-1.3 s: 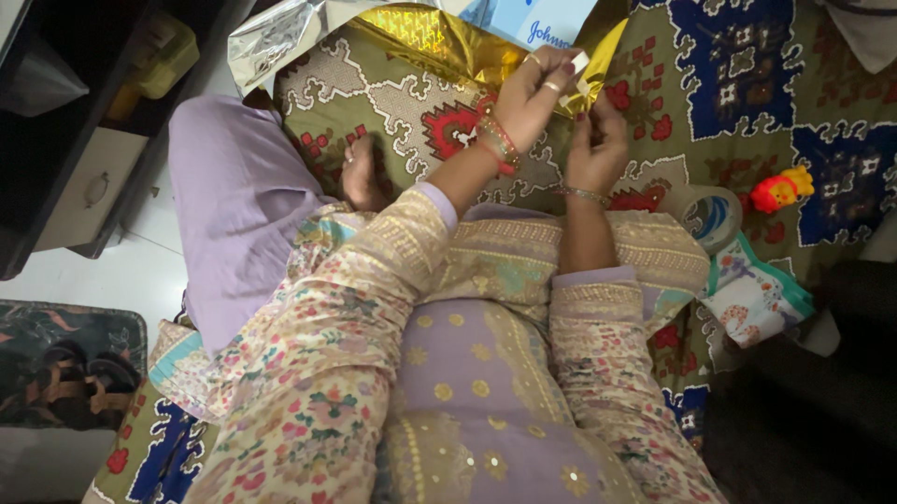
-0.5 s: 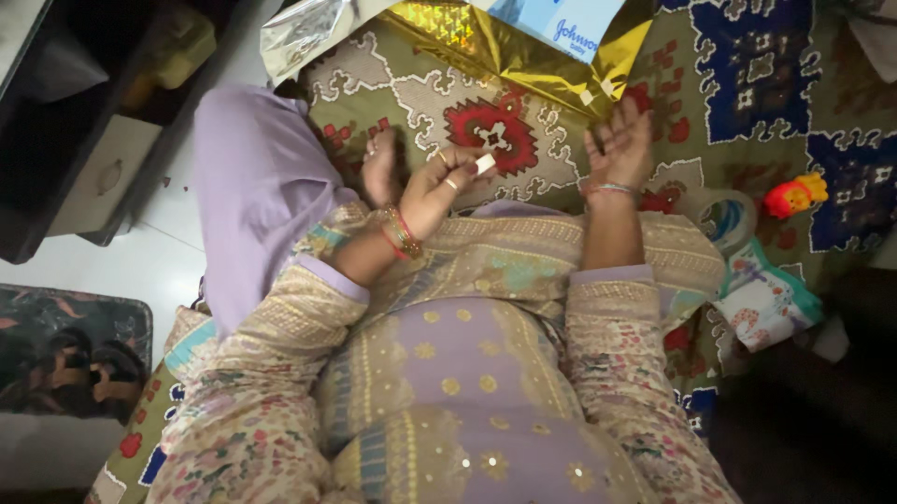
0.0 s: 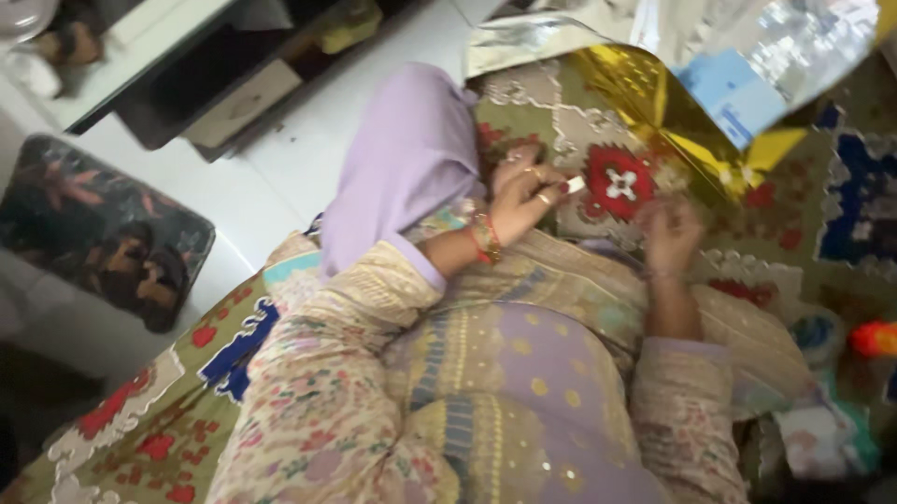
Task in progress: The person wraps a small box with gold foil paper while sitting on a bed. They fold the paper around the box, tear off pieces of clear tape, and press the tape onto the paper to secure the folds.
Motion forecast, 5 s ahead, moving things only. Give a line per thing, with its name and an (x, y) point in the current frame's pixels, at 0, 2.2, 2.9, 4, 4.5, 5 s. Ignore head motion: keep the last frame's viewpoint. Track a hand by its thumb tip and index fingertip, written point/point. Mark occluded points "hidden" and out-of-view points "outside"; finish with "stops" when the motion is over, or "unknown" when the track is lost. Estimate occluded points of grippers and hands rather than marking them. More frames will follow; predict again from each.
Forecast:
small white tape roll: (575, 185) hidden (706, 28) (686, 67) stops
right hand: (661, 208)/(658, 204) (789, 194)/(786, 197) (716, 89)/(751, 19) (694, 83)/(711, 48) stops

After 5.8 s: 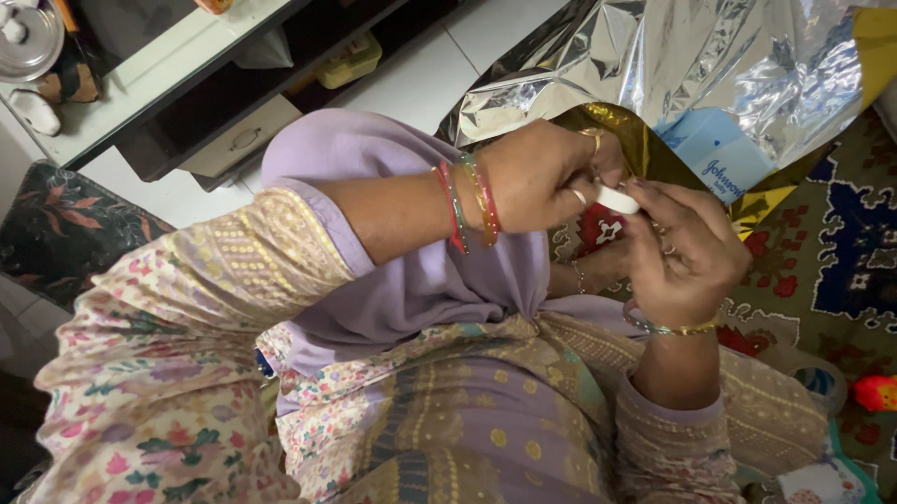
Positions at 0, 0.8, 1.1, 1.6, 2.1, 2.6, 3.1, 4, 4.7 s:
small white tape roll: (617, 199) (637, 184) (633, 183) (636, 181) (627, 184) (632, 184) (629, 181) (633, 208) (601, 185)
left hand: (598, 193)/(607, 177) (610, 195)/(618, 172) (609, 195)/(617, 169) (611, 199)/(621, 177) (608, 190)/(606, 168) (608, 189)/(617, 172) (604, 189)/(600, 174) (605, 232)/(625, 195) (592, 216)/(595, 183)
right hand: (628, 211)/(639, 185) (631, 202)/(648, 186) (627, 205)/(641, 187) (631, 203)/(648, 186) (623, 203)/(644, 184) (622, 205)/(647, 187) (622, 203)/(638, 186) (654, 215)/(656, 188) (627, 204)/(633, 196)

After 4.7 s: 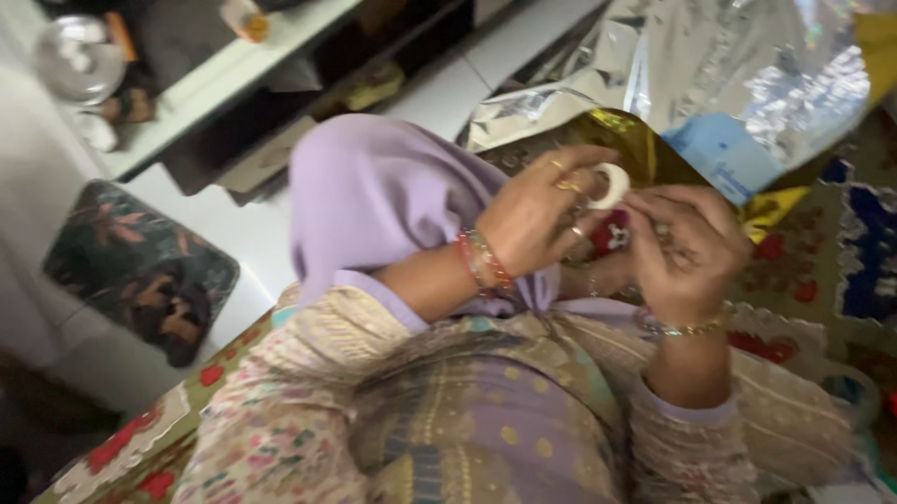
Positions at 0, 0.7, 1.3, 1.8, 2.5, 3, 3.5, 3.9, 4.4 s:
small white tape roll: (607, 186) (596, 206) (610, 205) hidden hidden hidden hidden (631, 211) (564, 193)
left hand: (599, 216)/(601, 184) (614, 226)/(605, 198) (590, 220)/(605, 189) (598, 208)/(601, 194) (594, 221)/(600, 207) (596, 221)/(598, 200) (599, 229)/(622, 175) (599, 229)/(620, 163) (602, 192)/(595, 120)
right hand: (634, 204)/(638, 196) (674, 202)/(682, 196) (661, 208)/(665, 202) (638, 204)/(668, 162) (619, 219)/(621, 200) (624, 217)/(630, 212) (628, 215)/(627, 199) (670, 201)/(669, 175) (572, 227)/(578, 204)

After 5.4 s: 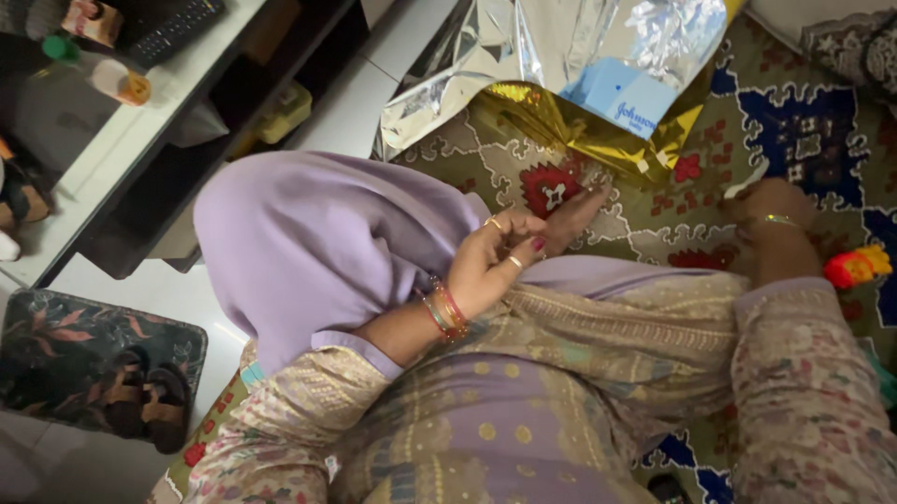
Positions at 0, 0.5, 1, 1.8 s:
left hand: (532, 248)/(542, 230) (534, 279)/(537, 265) (526, 270)/(526, 263) (539, 297)/(536, 286)
right hand: (721, 208)/(746, 206) (634, 212)/(647, 206) (554, 250)/(575, 237) (543, 231)/(546, 228)

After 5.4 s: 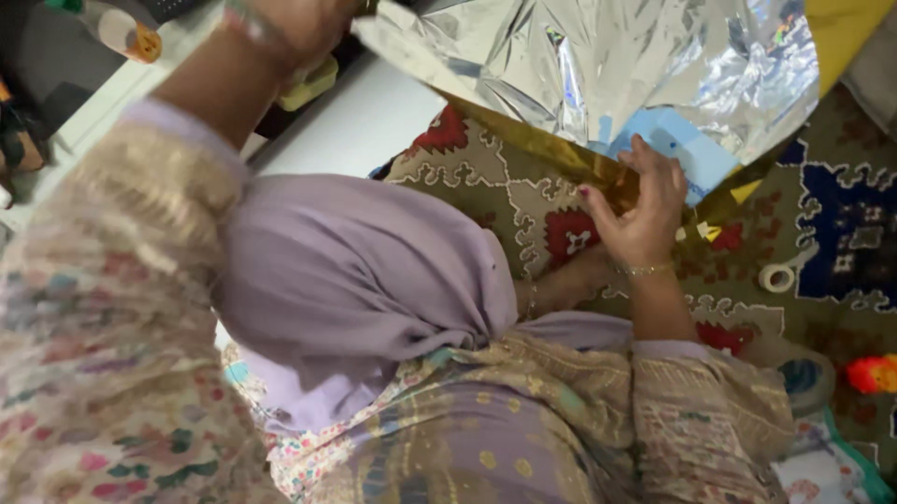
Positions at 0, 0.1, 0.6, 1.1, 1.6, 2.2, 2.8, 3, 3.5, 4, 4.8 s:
gold and silver foil paper: (638, 77) (629, 71) (608, 74) (603, 76) (613, 92) (617, 138) (617, 134) (612, 136) (614, 138) (618, 146) (611, 148)
blue Johnson's baby box: (683, 148) (682, 146) (666, 135) (666, 154) (689, 150) (694, 171) (689, 163) (680, 158) (700, 156) (692, 148) (685, 149)
left hand: (342, 38)/(351, 26) (328, 32)/(335, 22) (379, 86)/(371, 59) (354, 63)/(367, 61) (319, 101)/(315, 105) (516, 235)/(496, 213) (591, 197)/(564, 189) (580, 181)/(561, 183) (579, 176)/(569, 185) (614, 202)/(615, 180) (612, 182)/(607, 175)
right hand: (591, 188)/(637, 136) (597, 184)/(638, 133) (602, 185)/(650, 133) (591, 195)/(632, 140) (625, 175)/(666, 131) (637, 215)/(643, 207) (633, 208)/(636, 201) (649, 206)/(653, 198) (631, 200)/(643, 176) (678, 180)/(678, 167) (663, 190)/(666, 171)

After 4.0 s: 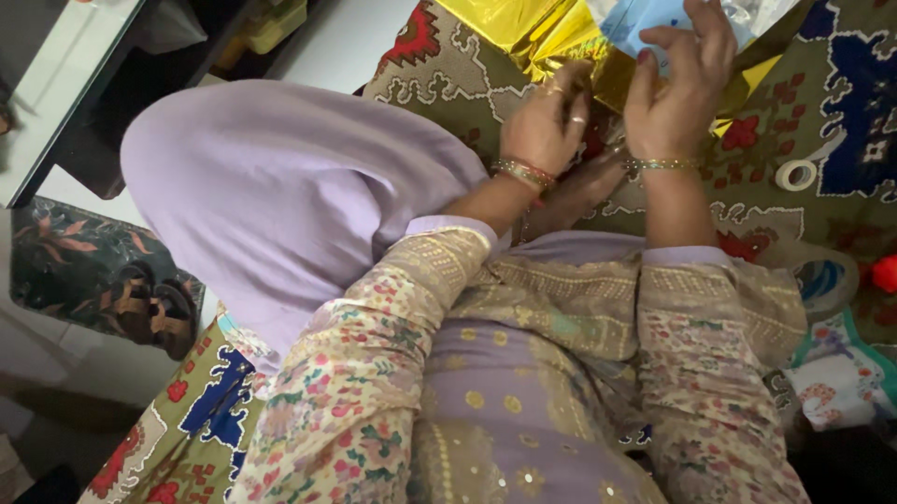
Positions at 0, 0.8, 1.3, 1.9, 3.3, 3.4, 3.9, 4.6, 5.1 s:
gold and silver foil paper: (582, 31) (576, 36) (582, 35) (595, 38) (596, 9) (598, 4) (600, 10) (607, 26) (537, 5)
blue Johnson's baby box: (666, 24) (658, 26) (674, 29) (686, 35) (668, 13) (662, 8) (663, 5) (667, 23) (657, 30)
left hand: (580, 99)/(581, 74) (579, 78)/(575, 70) (554, 85)/(532, 69) (537, 67)/(526, 68) (581, 105)/(576, 70) (583, 107)/(581, 71) (584, 120)/(591, 63) (579, 127)/(589, 58) (583, 126)/(578, 119)
right hand: (648, 65)/(646, 48) (633, 81)/(635, 55) (604, 92)/(596, 81) (594, 96)/(601, 90) (626, 39)/(629, 33) (628, 33)/(633, 28) (631, 6)/(637, 5) (634, 87)/(658, 61) (523, 46)/outside

